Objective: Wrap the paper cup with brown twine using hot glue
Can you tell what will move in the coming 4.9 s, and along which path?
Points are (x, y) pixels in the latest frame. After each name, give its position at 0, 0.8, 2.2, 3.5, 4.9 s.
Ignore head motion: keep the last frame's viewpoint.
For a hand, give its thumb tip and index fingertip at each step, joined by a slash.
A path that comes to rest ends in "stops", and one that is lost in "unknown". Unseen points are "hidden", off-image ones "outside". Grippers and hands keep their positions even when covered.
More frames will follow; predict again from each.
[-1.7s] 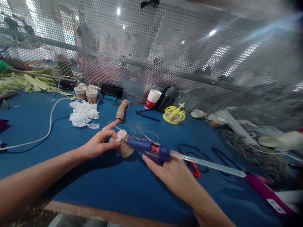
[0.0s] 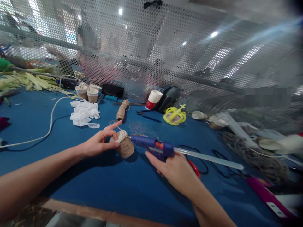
right hand: (155, 155)/(143, 154) (151, 158)/(140, 158) (148, 151)/(158, 167) (149, 155)/(150, 162) (147, 149)/(153, 160)

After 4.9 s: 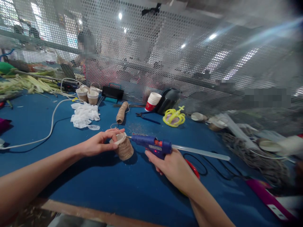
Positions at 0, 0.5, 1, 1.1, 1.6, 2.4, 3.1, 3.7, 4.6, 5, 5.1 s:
twine-wrapped paper cup: (124, 148) (124, 147) (124, 148) (124, 147) (124, 148) (123, 150) (123, 155) (126, 159) (125, 160) stops
blue hot glue gun: (153, 144) (154, 148) (151, 150) (154, 147) (158, 135) (144, 127) (153, 131) stops
left hand: (120, 146)/(114, 147) (120, 146)/(114, 147) (120, 145)/(114, 147) (120, 146)/(114, 147) (119, 146)/(114, 147) (118, 149)/(113, 148) (117, 149)/(113, 149) (117, 151)/(114, 153) (114, 149)/(114, 150) (122, 161)/(119, 155) (124, 159)/(119, 156)
right hand: (146, 150)/(152, 161) (145, 155)/(157, 170) (144, 158)/(148, 168) (146, 154)/(151, 165) (150, 142)/(154, 149) (144, 125)/(144, 128) (135, 135)/(137, 139) (137, 138)/(137, 141) (135, 141)/(138, 145) (129, 144)/(133, 148) (128, 144)/(132, 148)

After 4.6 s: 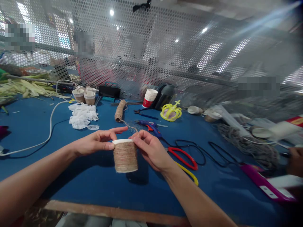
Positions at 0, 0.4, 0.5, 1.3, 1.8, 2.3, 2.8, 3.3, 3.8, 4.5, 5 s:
twine-wrapped paper cup: (125, 156) (125, 157) (124, 158) (122, 154) (131, 136) (133, 133) (129, 140) (131, 136) (140, 124) (137, 122) (123, 149)
left hand: (114, 147)/(114, 148) (123, 158)/(119, 152) (124, 156)/(119, 153) (123, 153)/(121, 147) (126, 144)/(125, 144) (131, 182)/(125, 191) (119, 139)/(116, 142) (109, 129)/(99, 136) outside/(150, 181) outside (126, 145)/(123, 142)
right hand: (134, 137)/(137, 141) (128, 141)/(132, 145) (127, 141)/(132, 145) (129, 141)/(135, 144) (142, 128)/(146, 132) (146, 125)/(148, 130) (138, 132)/(141, 135) (142, 128)/(144, 132) (153, 117)/(156, 122) (146, 113)/(150, 118) (128, 136)/(133, 140)

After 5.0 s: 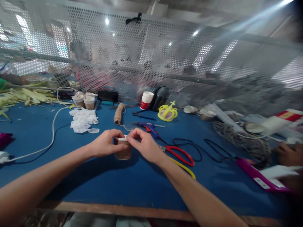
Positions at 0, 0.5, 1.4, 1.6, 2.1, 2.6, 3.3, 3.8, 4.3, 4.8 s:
twine-wrapped paper cup: (123, 149) (123, 151) (123, 153) (128, 162) (130, 154) (125, 145) (123, 141) stops
blue hot glue gun: (150, 128) (150, 128) (150, 128) (150, 128) (150, 128) (148, 126) (150, 139) (145, 143) stops
left hand: (125, 146)/(122, 142) (126, 148)/(119, 149) (124, 148)/(121, 151) (127, 158)/(124, 161) (125, 153)/(122, 156) (122, 144)/(118, 146) (120, 139)/(117, 142) stops
right hand: (128, 137)/(132, 140) (128, 139)/(133, 144) (127, 135)/(129, 137) (124, 129)/(125, 131) (126, 128)/(129, 131) (147, 126)/(147, 124) (143, 147)/(147, 153) (143, 149)/(139, 151) stops

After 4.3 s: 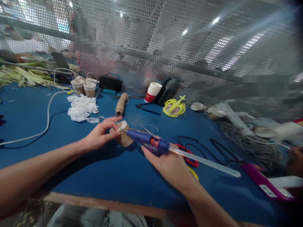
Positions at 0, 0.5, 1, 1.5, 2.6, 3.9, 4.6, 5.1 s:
blue hot glue gun: (150, 141) (150, 141) (150, 141) (151, 141) (150, 142) (155, 141) (158, 138) (159, 138)

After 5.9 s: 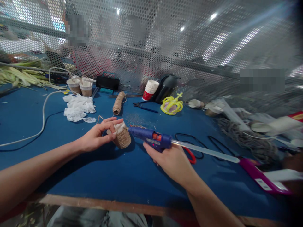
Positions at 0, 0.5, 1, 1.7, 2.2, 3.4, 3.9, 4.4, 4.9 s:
blue hot glue gun: (152, 137) (151, 139) (150, 141) (152, 134) (153, 135) (152, 132) (161, 116) (147, 117) (152, 122)
right hand: (147, 146)/(141, 150) (149, 147)/(140, 149) (145, 146)/(142, 148) (146, 140)/(146, 146) (147, 143)/(142, 144) (145, 139)/(151, 148) (154, 122)/(157, 124) (149, 117)/(151, 122) (113, 122)/(117, 129)

